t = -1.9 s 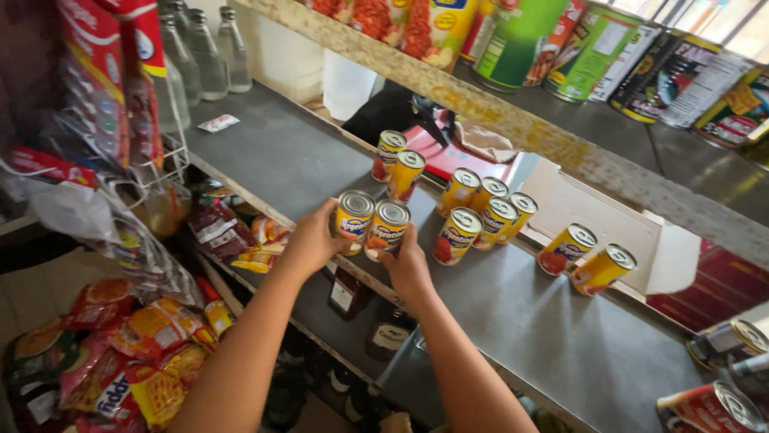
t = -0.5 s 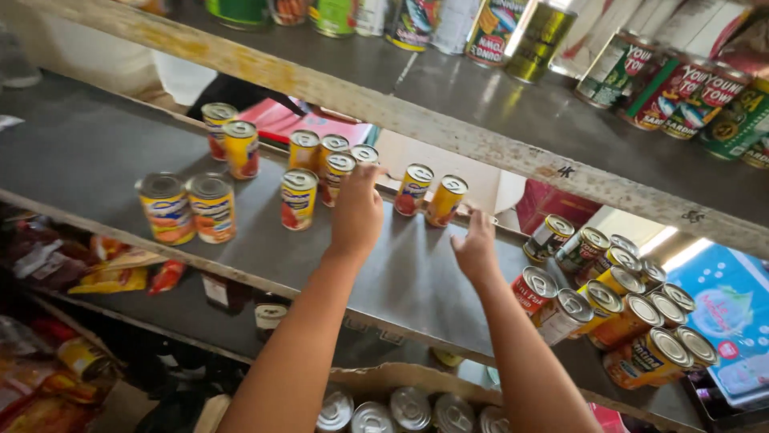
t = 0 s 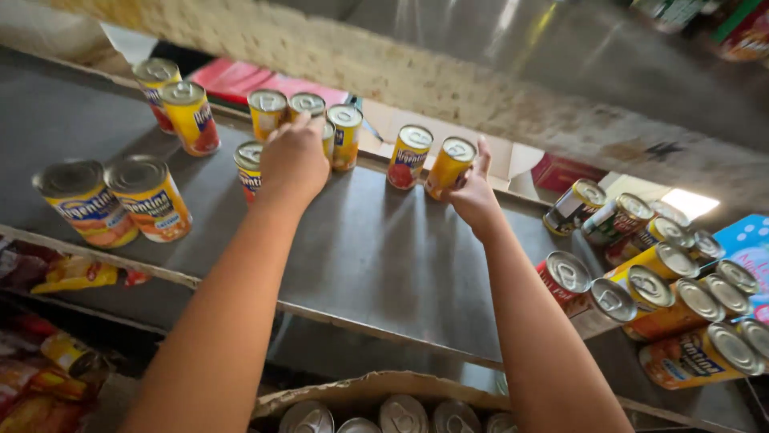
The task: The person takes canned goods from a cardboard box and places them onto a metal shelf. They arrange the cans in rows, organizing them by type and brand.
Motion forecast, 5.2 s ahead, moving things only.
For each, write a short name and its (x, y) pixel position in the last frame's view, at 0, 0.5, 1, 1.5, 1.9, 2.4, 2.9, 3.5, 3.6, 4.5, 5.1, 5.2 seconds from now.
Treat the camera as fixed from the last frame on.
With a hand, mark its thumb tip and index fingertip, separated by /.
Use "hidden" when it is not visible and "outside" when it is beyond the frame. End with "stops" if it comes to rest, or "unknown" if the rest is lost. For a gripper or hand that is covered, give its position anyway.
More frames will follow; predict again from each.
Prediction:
slim yellow Argentina pull-tab can: (250, 171) (250, 171) (305, 219) (370, 276) (383, 262) (435, 257) (457, 238) (456, 230) stops
slim yellow Argentina pull-tab can: (449, 167) (449, 182) (433, 216) (421, 270) (429, 270) (471, 243) (498, 254) stops
slim yellow Argentina pull-tab can: (324, 141) (324, 141) (324, 141) (324, 141) (324, 141) (324, 141) (324, 141) (324, 141) (307, 138) (292, 175) (298, 246) (307, 249)
slim yellow Argentina pull-tab can: (344, 136) (344, 136) (344, 136) (344, 136) (344, 136) (344, 136) (344, 136) (344, 136) (344, 136) (339, 167) (351, 258) (356, 255)
left hand: (314, 144)/(322, 122) (301, 153)/(312, 106) (307, 192)/(307, 191) (388, 291)/(361, 229) (376, 281)/(373, 245) (424, 283)/(419, 243) (439, 252)/(444, 223) (287, 162)/(274, 129) (312, 157)/(278, 118) (318, 193)/(266, 163) (324, 267)/(271, 237) (323, 271)/(280, 230)
right hand: (439, 194)/(481, 138) (428, 207)/(445, 181) (410, 244)/(436, 208) (396, 307)/(415, 262) (404, 308)/(422, 259) (452, 272)/(490, 245) (475, 280)/(523, 257) (361, 213)/(364, 158) (354, 179)/(367, 121) (349, 184)/(340, 140) (374, 273)/(342, 200) (358, 288)/(372, 202)

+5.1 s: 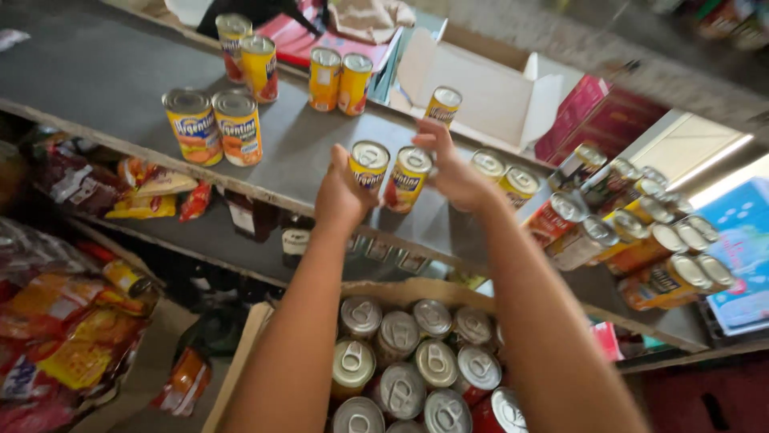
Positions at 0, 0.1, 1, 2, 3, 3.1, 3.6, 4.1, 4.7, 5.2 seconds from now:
slim yellow Argentina pull-tab can: (367, 168) (371, 174) (372, 178) (382, 181) (480, 216) (485, 215) (494, 209) (490, 189) stops
slim yellow Argentina pull-tab can: (407, 179) (409, 180) (410, 189) (420, 186) (510, 236) (514, 235) (526, 223) (534, 204) stops
slim yellow Argentina pull-tab can: (323, 79) (323, 79) (323, 79) (323, 79) (323, 79) (323, 79) (323, 79) (323, 79) (323, 79) (338, 88)
slim yellow Argentina pull-tab can: (353, 84) (353, 84) (353, 84) (353, 84) (353, 84) (353, 84) (353, 84) (353, 84) (353, 84) (364, 103)
left hand: (383, 190)/(345, 162) (379, 195)/(350, 159) (378, 207)/(360, 164) (376, 207)/(364, 180) (463, 235)/(460, 210) (468, 231)/(464, 211) (472, 206)/(466, 201) (333, 117)/(341, 114) (314, 69)/(320, 40) (327, 76)/(324, 37)
right hand: (423, 193)/(405, 133) (409, 205)/(424, 140) (403, 208)/(429, 170) (401, 213)/(422, 184) (493, 261)/(505, 238) (495, 261)/(512, 244) (501, 243)/(520, 226) (475, 240)/(485, 233) (362, 93)/(359, 55) (353, 99)/(358, 72)

